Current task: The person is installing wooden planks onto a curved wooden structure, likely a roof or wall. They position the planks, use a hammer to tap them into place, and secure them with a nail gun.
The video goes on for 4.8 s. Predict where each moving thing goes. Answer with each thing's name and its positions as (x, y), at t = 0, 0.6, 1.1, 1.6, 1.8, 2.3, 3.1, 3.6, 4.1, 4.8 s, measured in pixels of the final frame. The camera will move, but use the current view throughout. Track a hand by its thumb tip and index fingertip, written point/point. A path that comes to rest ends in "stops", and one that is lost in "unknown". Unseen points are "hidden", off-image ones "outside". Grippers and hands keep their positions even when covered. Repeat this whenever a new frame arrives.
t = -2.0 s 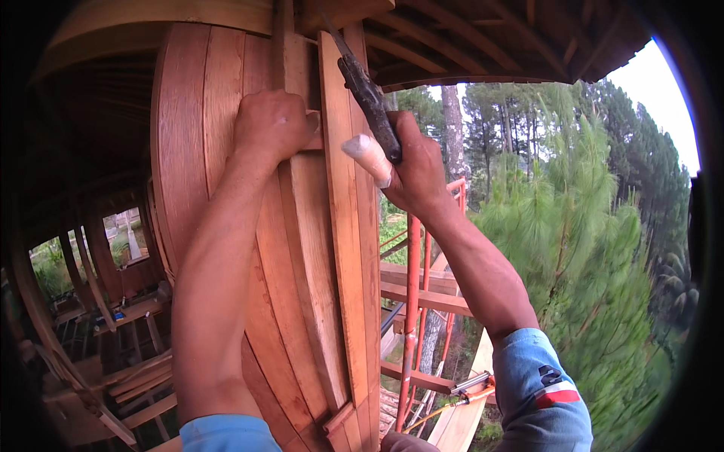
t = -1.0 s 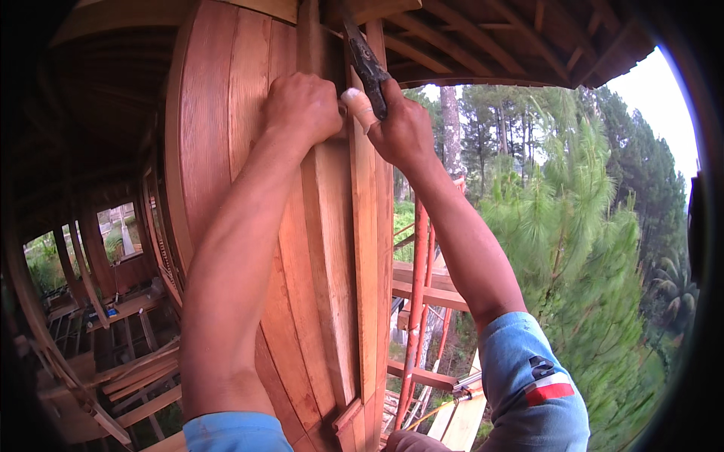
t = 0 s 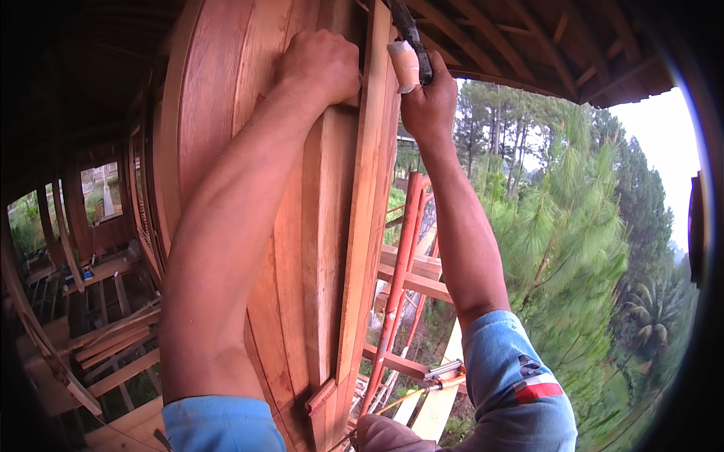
hand saw with dark handle: (400, 16) (393, 17) (402, 48) (392, 21) (420, 58) (414, 39) (397, 21) (401, 35) (416, 35) (412, 29)
right hand: (391, 50)/(411, 69) (389, 55)/(412, 77) (389, 94)/(414, 107) (394, 77)/(423, 86) (414, 110)/(436, 123) (408, 86)/(432, 105) (394, 69)/(418, 77) (397, 78)/(422, 94) (406, 79)/(429, 96) (410, 72)/(427, 88)

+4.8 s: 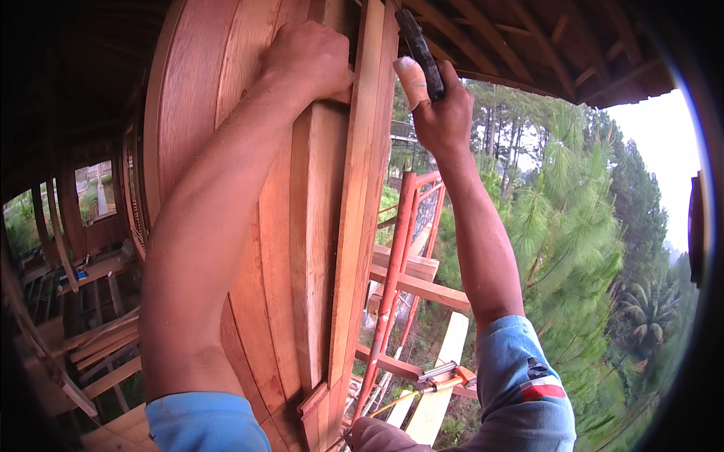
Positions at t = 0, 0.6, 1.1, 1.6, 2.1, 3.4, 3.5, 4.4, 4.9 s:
hand saw with dark handle: (406, 21) (429, 48) (403, 24) (415, 48) (404, 31) (460, 55) (463, 51) (457, 42) (437, 55)
right hand: (403, 65)/(421, 83) (430, 90)/(441, 102) (406, 81)/(434, 93) (415, 99)/(434, 107) (409, 86)/(436, 95) (468, 114)/(480, 112) (468, 112)/(482, 111) (468, 111)/(491, 103) (449, 116)/(473, 105)

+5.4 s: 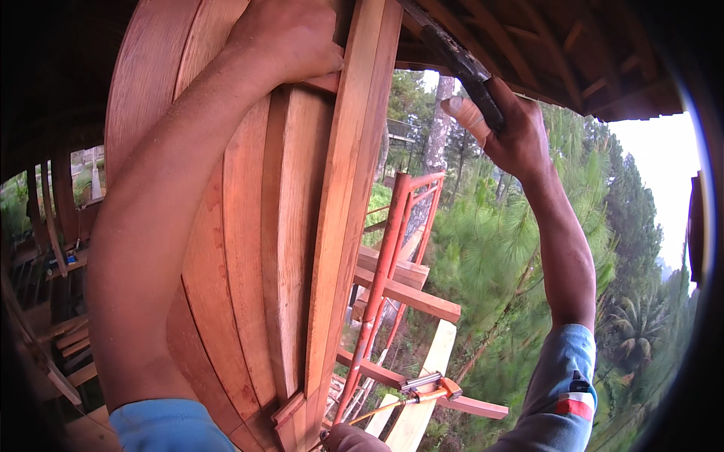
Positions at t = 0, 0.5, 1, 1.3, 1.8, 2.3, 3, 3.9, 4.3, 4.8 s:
hand saw with dark handle: (438, 38) (451, 55) (452, 50) (458, 45) (436, 35) (483, 65) (414, 25) outside (395, 2) (430, 27)
right hand: (452, 113)/(479, 101) (464, 131)/(486, 118) (461, 116)/(483, 101) (468, 111)/(491, 103) (453, 104)/(478, 95) (475, 143)/(502, 151) (401, 80)/(430, 103) (371, 59)/(402, 84) (379, 55)/(407, 85) (406, 71)/(426, 106)

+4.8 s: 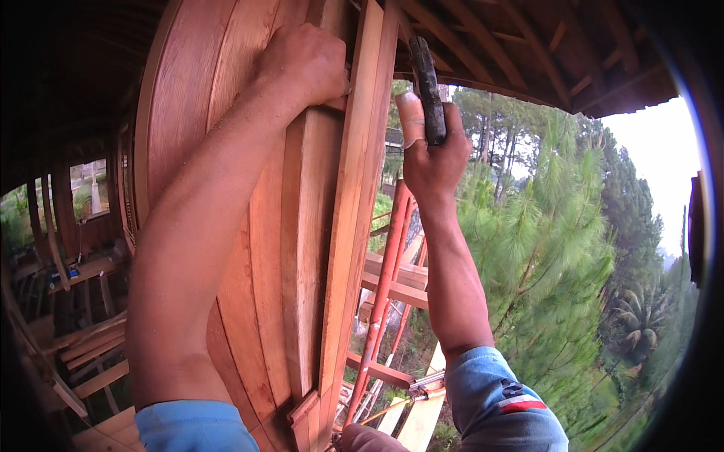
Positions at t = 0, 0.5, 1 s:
hand saw with dark handle: (420, 49) (404, 17) (420, 31)
right hand: (400, 89)/(418, 117) (395, 53)/(408, 79) (415, 61)/(422, 79)

